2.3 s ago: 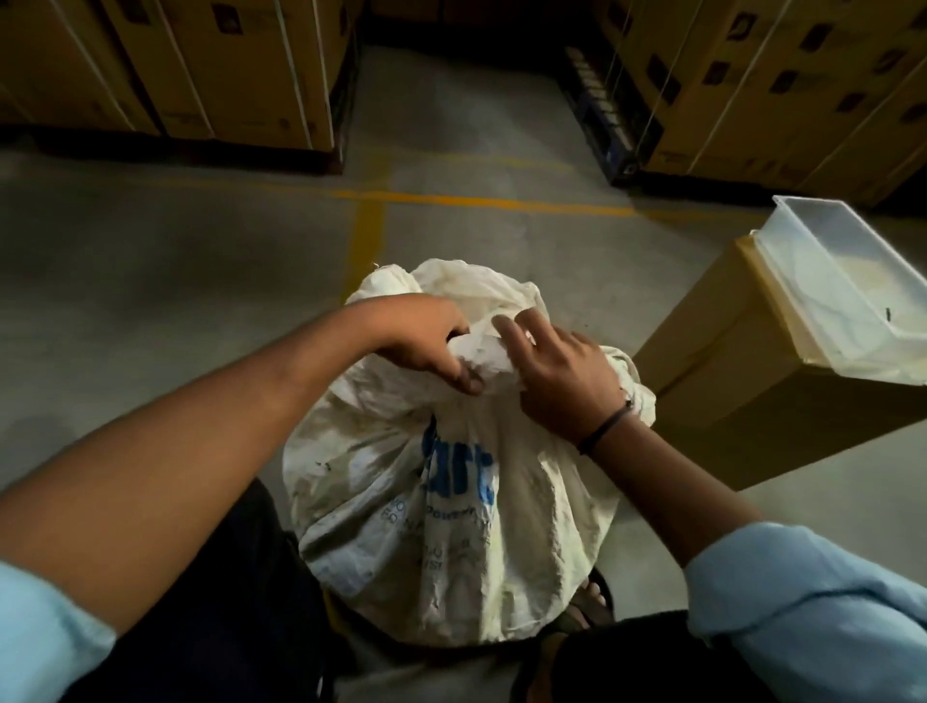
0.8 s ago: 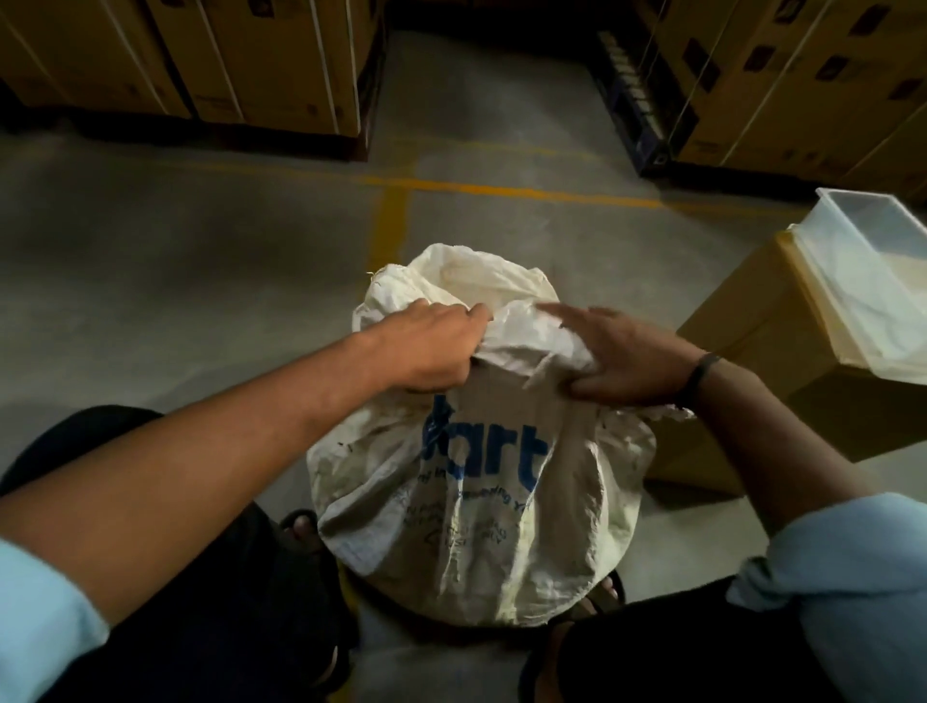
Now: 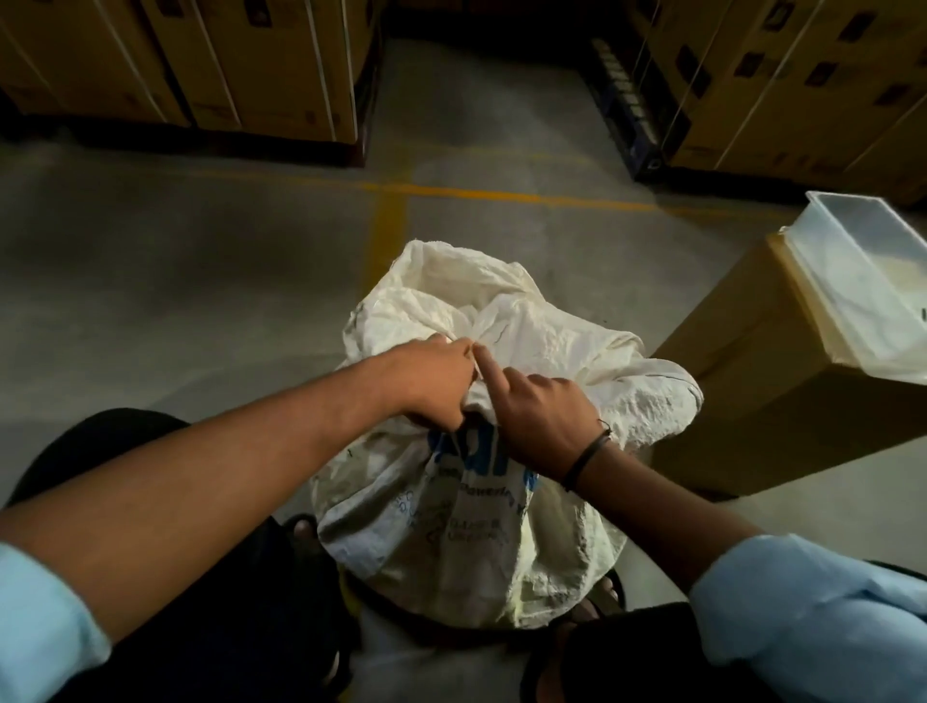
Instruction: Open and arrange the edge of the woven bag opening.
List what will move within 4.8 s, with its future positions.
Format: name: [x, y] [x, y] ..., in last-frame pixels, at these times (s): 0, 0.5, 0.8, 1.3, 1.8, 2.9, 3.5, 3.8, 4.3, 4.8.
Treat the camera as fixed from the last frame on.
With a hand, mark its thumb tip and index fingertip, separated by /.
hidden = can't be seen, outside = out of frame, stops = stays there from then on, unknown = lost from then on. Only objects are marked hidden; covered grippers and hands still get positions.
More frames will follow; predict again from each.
white woven sack: [485, 432] [498, 428] [497, 431] [490, 433] [493, 437] [478, 467] [456, 471] [464, 472] [483, 469] [475, 472]
left hand: [451, 409]/[451, 390] [470, 455]/[491, 385] [452, 460]/[466, 420] [454, 416]/[467, 397] [465, 443]/[473, 436] [561, 466]/[530, 444] [514, 384]/[491, 376] [491, 291]/[471, 352] [541, 444]/[550, 321] [507, 380]/[499, 352]
right hand: [483, 401]/[483, 340] [481, 470]/[478, 395] [473, 459]/[483, 402] [474, 440]/[469, 390] [512, 416]/[511, 403] [525, 405]/[527, 322] [520, 427]/[505, 341] [545, 382]/[536, 317] [537, 392]/[544, 283] [525, 388]/[533, 309]

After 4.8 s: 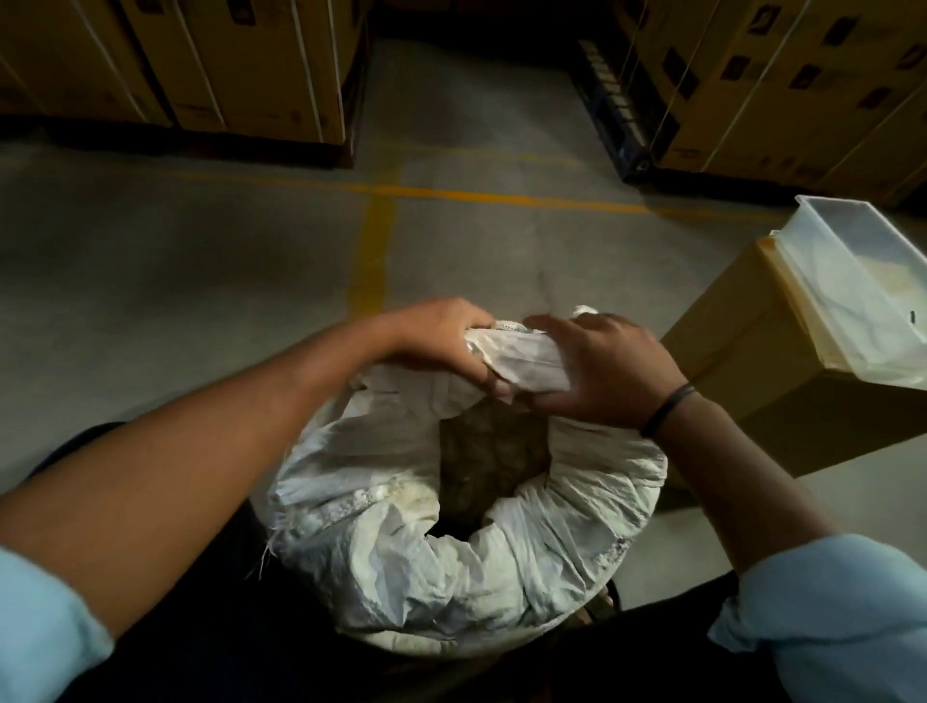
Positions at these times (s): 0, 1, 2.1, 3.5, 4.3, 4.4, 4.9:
white woven sack: [469, 487] [456, 486] [492, 488] [456, 479] [457, 479] [459, 471] [497, 463]
left hand: [501, 392]/[492, 362] [472, 392]/[471, 377] [500, 402]/[504, 341] [447, 365]/[443, 370] [459, 345]/[449, 339] [454, 331]/[451, 318] [451, 275]/[458, 244]
right hand: [519, 400]/[527, 318] [495, 386]/[513, 344] [523, 377]/[537, 370] [522, 342]/[519, 321] [504, 383]/[522, 336] [518, 377]/[544, 338] [597, 432]/[602, 406]

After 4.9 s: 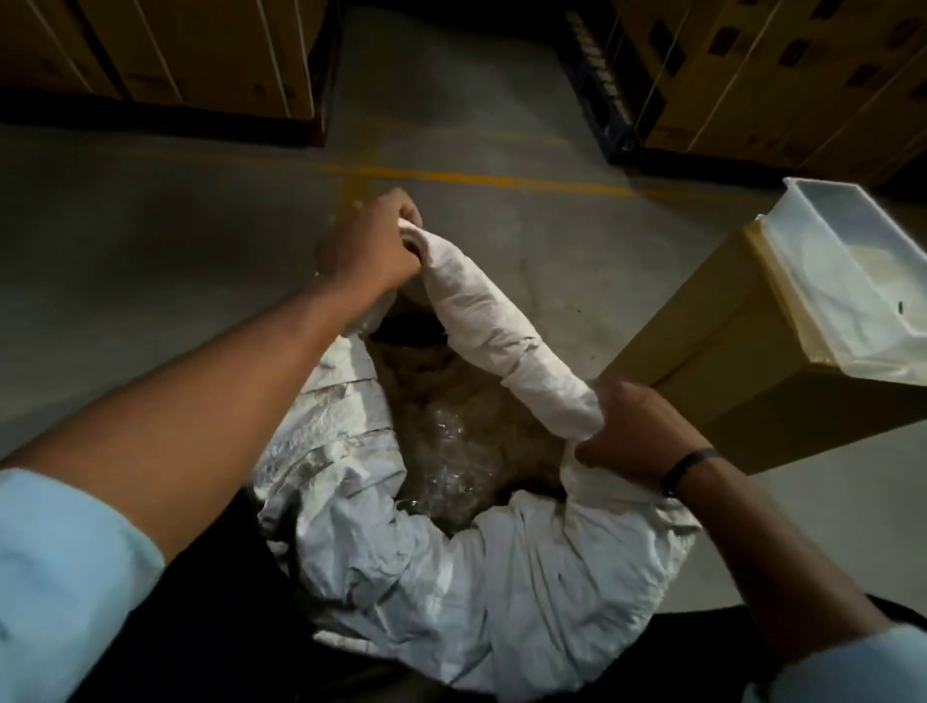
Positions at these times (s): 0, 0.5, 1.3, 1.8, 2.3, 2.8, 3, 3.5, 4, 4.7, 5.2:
white woven sack: [463, 471] [489, 483] [474, 464] [484, 460] [474, 465] [487, 462] [480, 455] [483, 465] [466, 464] [438, 465] [449, 476]
left hand: [414, 266]/[421, 231] [520, 413]/[535, 391] [579, 398]/[592, 373] [598, 387]/[641, 350] [610, 418]/[605, 409] [626, 434]/[637, 398] [638, 373]/[631, 349] [594, 357]/[618, 303] [546, 482]/[535, 419] [463, 501]/[451, 468] [401, 477]/[416, 423]
right hand: [571, 437]/[577, 408] [572, 454]/[559, 389] [565, 420]/[590, 409] [617, 431]/[600, 414] [612, 441]/[659, 373] [637, 452]/[621, 424] [608, 447]/[647, 436] [633, 467]/[621, 468] [613, 401]/[647, 359] [491, 490]/[461, 410] [524, 504]/[530, 437]

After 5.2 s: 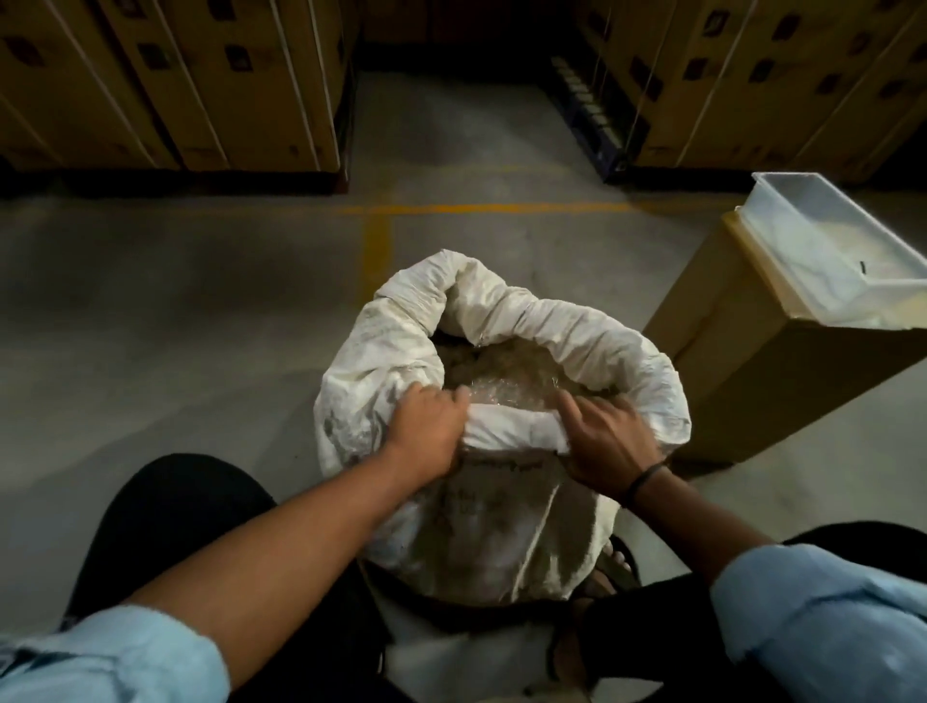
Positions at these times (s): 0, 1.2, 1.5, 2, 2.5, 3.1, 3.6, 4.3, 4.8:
white woven sack: [495, 428] [500, 436] [493, 425] [492, 422] [496, 421] [493, 429] [488, 425] [485, 415] [478, 419]
left hand: [456, 431]/[465, 388] [447, 339]/[441, 383] [369, 289]/[393, 319] [351, 303]/[384, 308] [374, 328]/[404, 326] [473, 413]/[387, 358] [446, 378]/[354, 339] [402, 342]/[411, 355] [456, 407]/[423, 374]
right hand: [559, 446]/[559, 390] [491, 511]/[472, 454] [470, 504]/[453, 449] [477, 541]/[457, 498] [464, 507]/[445, 485] [464, 517]/[447, 501] [445, 506]/[429, 490] [431, 511]/[396, 461] [443, 367]/[385, 331]

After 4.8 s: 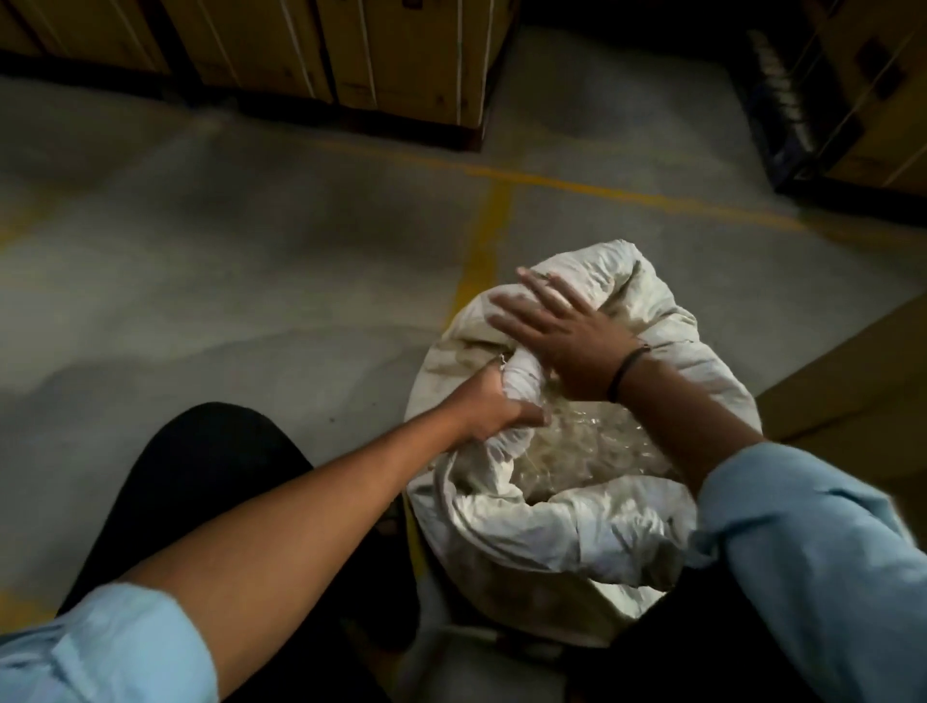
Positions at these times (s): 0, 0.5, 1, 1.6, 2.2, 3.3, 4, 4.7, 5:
white woven sack: [577, 438] [572, 440] [572, 440] [570, 452] [573, 463] [580, 472] [581, 483] [587, 489] [594, 492]
left hand: [558, 420]/[527, 371] [526, 405]/[489, 298] [527, 417]/[498, 390] [522, 407]/[496, 337] [494, 364]/[496, 289] [606, 395]/[588, 370] [668, 402]/[678, 389] [713, 439]/[732, 419] [716, 469]/[708, 436]
right hand: [551, 369]/[500, 315] [493, 361]/[497, 338] [530, 406]/[499, 339] [529, 396]/[525, 376] [541, 369]/[552, 346] [611, 408]/[617, 366] [661, 430]/[666, 429] [695, 447]/[714, 433] [754, 467]/[768, 446]

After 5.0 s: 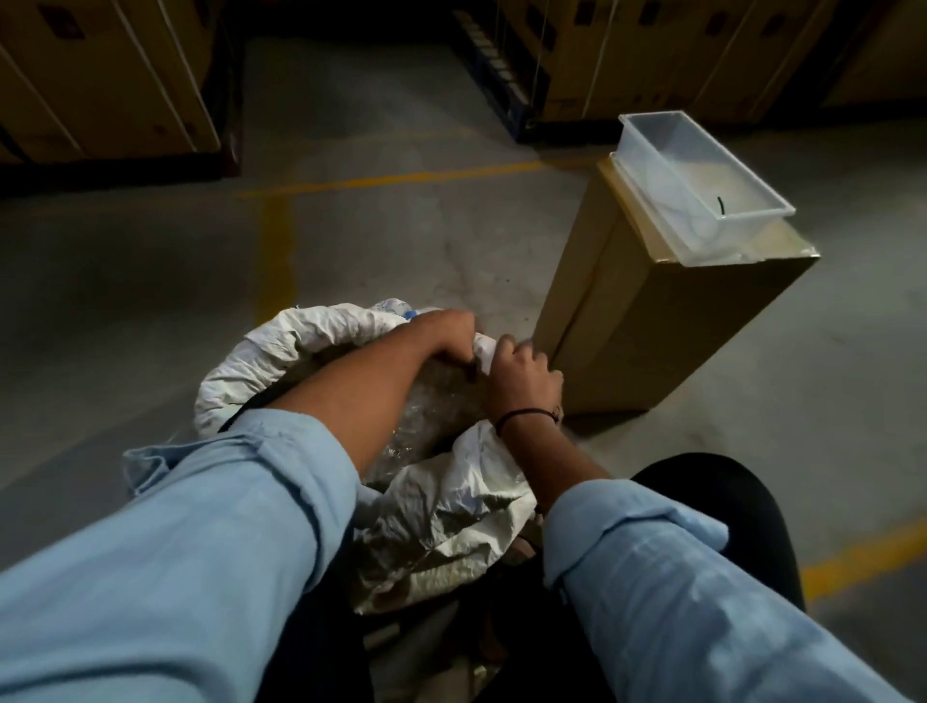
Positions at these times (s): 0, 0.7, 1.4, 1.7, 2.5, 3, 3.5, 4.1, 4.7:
white woven sack: [391, 449] [390, 449] [372, 447] [376, 453] [383, 447] [394, 445] [394, 443] [398, 445] [400, 450]
left hand: [478, 383]/[470, 359] [495, 349]/[502, 318] [457, 419]/[469, 375] [477, 481]/[448, 417] [411, 535]/[413, 479] [390, 530]/[401, 486] [315, 511]/[327, 435] [347, 519]/[335, 436] [318, 544]/[338, 492]
right hand: [499, 369]/[506, 348] [503, 363]/[526, 345] [459, 355]/[461, 267] [482, 467]/[432, 395] [464, 548]/[407, 427] [444, 549]/[386, 441] [447, 451]/[440, 435] [390, 473]/[383, 443] [369, 529]/[363, 492]

